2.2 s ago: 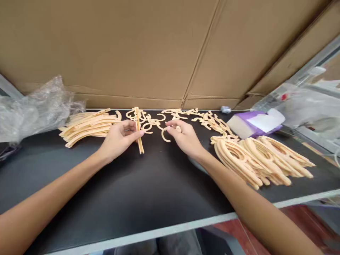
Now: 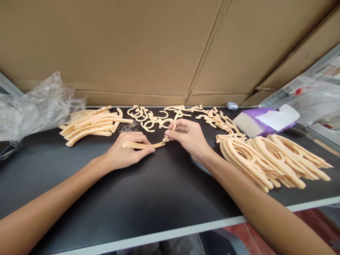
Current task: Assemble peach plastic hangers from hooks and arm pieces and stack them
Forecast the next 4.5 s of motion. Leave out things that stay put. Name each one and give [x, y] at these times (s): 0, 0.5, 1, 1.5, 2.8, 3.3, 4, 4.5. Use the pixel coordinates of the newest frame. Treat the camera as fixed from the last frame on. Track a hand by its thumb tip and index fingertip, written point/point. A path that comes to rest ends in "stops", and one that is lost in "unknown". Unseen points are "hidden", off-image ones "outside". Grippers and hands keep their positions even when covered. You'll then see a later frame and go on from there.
peach plastic hanger arm: [143, 146] [144, 146] [144, 145] [144, 144] [142, 142] [141, 142] [146, 167] [145, 180]
peach plastic hanger hook: [172, 127] [171, 129] [173, 128] [169, 129] [165, 128] [172, 127] [169, 130] [169, 136]
left hand: [154, 148]/[150, 151] [154, 148]/[150, 151] [155, 148]/[152, 150] [154, 149]/[152, 148] [152, 147]/[151, 148] [154, 146]/[149, 146] [151, 143]/[145, 149] [158, 164]/[153, 156]
right hand: [164, 133]/[170, 131] [164, 135]/[168, 132] [165, 136]/[168, 131] [165, 136]/[168, 135] [161, 135]/[166, 135] [164, 131]/[169, 131] [164, 138]/[163, 136] [165, 141]/[160, 138]

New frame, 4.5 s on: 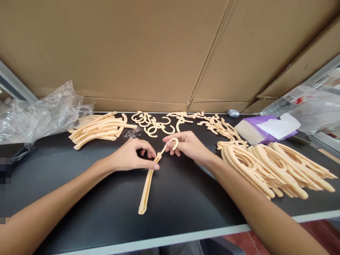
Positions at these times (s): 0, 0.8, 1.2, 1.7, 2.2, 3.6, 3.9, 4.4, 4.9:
peach plastic hanger arm: [148, 184] [139, 181] [141, 179] [141, 174] [141, 174] [141, 174] [155, 165] [146, 151] [134, 144]
peach plastic hanger hook: [171, 142] [167, 146] [166, 153] [164, 146] [164, 146] [164, 146] [163, 146] [169, 136] [162, 130]
peach plastic hanger arm: hidden hidden hidden hidden hidden [169, 128] [196, 130] [197, 127] [192, 130]
left hand: [160, 169]/[156, 160] [160, 173]/[157, 165] [159, 175]/[156, 165] [149, 144]/[146, 148] [114, 132]/[117, 129] [153, 136]/[152, 126] [165, 163]/[161, 159] [156, 151]/[157, 146] [154, 142]/[157, 139]
right hand: [167, 146]/[162, 143] [163, 151]/[171, 156] [171, 136]/[171, 138] [173, 138]/[170, 138] [172, 138]/[169, 139] [164, 138]/[168, 141] [179, 129]/[184, 126] [183, 117]/[181, 120] [177, 128]/[176, 127]

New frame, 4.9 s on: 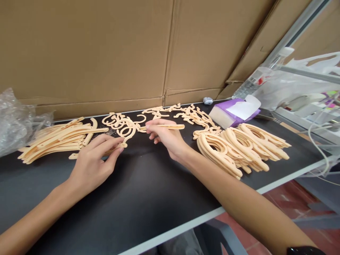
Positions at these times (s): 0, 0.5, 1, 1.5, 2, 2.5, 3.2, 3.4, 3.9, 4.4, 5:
peach plastic hanger arm: [98, 154] [108, 148] [106, 151] [104, 154] [102, 158] [100, 160] [100, 162] [99, 160] [98, 164] [105, 151] [107, 149]
peach plastic hanger hook: [131, 132] [120, 140] [121, 153] [122, 165] [127, 166] [127, 165] [127, 165] [127, 162] [123, 159] [113, 128] [126, 108]
peach plastic hanger arm: [162, 127] [153, 131] [155, 134] [152, 141] [150, 147] [150, 148] [148, 145] [147, 149] [147, 149] [154, 133] [150, 138]
left hand: [123, 147]/[127, 142] [124, 148]/[124, 144] [124, 150]/[128, 151] [123, 153]/[125, 156] [122, 154]/[125, 158] [120, 153]/[125, 159] [123, 153]/[124, 158] [122, 152]/[125, 156] [121, 150]/[123, 156] [125, 145]/[121, 146] [118, 142]/[120, 142]
right hand: [146, 127]/[145, 127] [140, 138]/[138, 136] [142, 143]/[137, 141] [139, 145]/[131, 143] [139, 146]/[129, 149] [138, 147]/[129, 149] [139, 147]/[129, 148] [137, 147]/[126, 149] [137, 149]/[129, 152] [141, 139]/[136, 136] [151, 122]/[151, 120]

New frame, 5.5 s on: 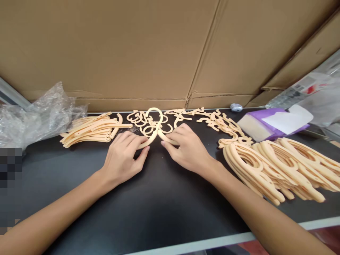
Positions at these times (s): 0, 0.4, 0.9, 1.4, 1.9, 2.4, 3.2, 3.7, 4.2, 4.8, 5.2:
peach plastic hanger arm: [139, 146] [142, 147] hidden hidden hidden hidden [138, 179] [138, 179] [138, 179] [128, 183] [135, 171]
peach plastic hanger hook: [158, 113] [159, 117] [159, 143] [157, 139] [160, 141] [157, 142] [158, 141] [158, 141] [158, 141] [157, 146] [156, 144]
peach plastic hanger arm: [174, 142] [175, 143] [177, 161] [165, 157] [165, 159] [166, 162] [165, 158] [165, 158] [165, 158] [178, 168] [177, 171]
left hand: [147, 146]/[147, 142] [146, 148]/[151, 145] [157, 166]/[158, 171] [152, 159]/[152, 164] [154, 162]/[155, 166] [154, 162]/[159, 162] [117, 132]/[121, 126] [120, 131]/[121, 129] [153, 154]/[151, 148] [152, 166]/[162, 157] [151, 163]/[160, 160]
right hand: [164, 141]/[166, 147] [166, 143]/[166, 148] [176, 161]/[180, 170] [164, 154]/[167, 161] [163, 157]/[162, 159] [167, 159]/[157, 159] [166, 158]/[159, 161] [168, 158]/[169, 165] [185, 139]/[182, 144] [205, 117]/[199, 115] [204, 120]/[197, 120]

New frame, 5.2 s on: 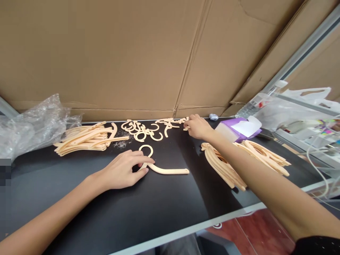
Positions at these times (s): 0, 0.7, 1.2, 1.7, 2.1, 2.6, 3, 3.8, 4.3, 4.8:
peach plastic hanger arm: [133, 174] [135, 170] [137, 169] [138, 169] [138, 164] hidden hidden hidden [96, 189] [84, 202]
peach plastic hanger hook: [150, 149] [147, 148] [148, 149] [147, 149] [146, 144] [142, 143] [139, 142] [128, 147] [130, 146] [120, 147]
peach plastic hanger arm: [169, 171] [166, 170] [167, 171] [166, 171] [162, 167] [161, 163] [160, 162] [153, 167] [152, 166] [147, 167]
small peach plastic clip: [186, 127] [164, 138] [161, 143] [161, 152] [163, 157] [166, 151] [167, 150] [163, 154] [163, 151] [165, 146]
left hand: [147, 166]/[154, 164] [145, 167]/[152, 164] [145, 167]/[152, 164] [146, 164]/[151, 165] [144, 161]/[150, 160] [139, 159]/[145, 158] [139, 157]/[143, 156] [155, 166]/[155, 168] [154, 164]/[157, 166] [147, 167]/[151, 169]
right hand: [190, 128]/[185, 128] [166, 140]/[159, 142] [166, 142]/[157, 143] [163, 156]/[157, 156] [160, 162]/[157, 163] [163, 161]/[158, 158] [165, 161]/[159, 157] [161, 167]/[156, 160] [160, 163]/[157, 157] [161, 148]/[162, 151]

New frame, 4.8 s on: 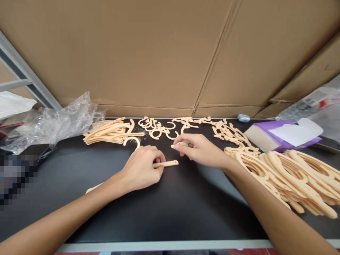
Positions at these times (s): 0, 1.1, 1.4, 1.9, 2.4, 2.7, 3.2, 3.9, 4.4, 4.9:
peach plastic hanger arm: [100, 186] [113, 155] [115, 155] [117, 153] [119, 155] [115, 159] [114, 161] [113, 158] [116, 153] [116, 151]
peach plastic hanger hook: [135, 141] [121, 148] [125, 144] [126, 140] [129, 137] [132, 134] [129, 134] [130, 134] [132, 132] [127, 135]
peach plastic hanger arm: [159, 164] [155, 159] stops
small peach plastic clip: [180, 145] [179, 152] [176, 155] [177, 158] [177, 158] [178, 157] [177, 159] stops
left hand: [159, 164]/[163, 167] [161, 161]/[160, 165] [165, 160]/[162, 164] [165, 159]/[162, 163] [166, 159]/[162, 162] [165, 158]/[161, 162] stops
right hand: [175, 146]/[176, 150] [175, 154]/[176, 159] [174, 156]/[172, 160] [179, 158]/[177, 162] [179, 157]/[177, 162] [179, 156]/[180, 164] [178, 159]/[178, 165] [179, 160]/[176, 168] [178, 161]/[162, 160] [172, 164]/[166, 159]

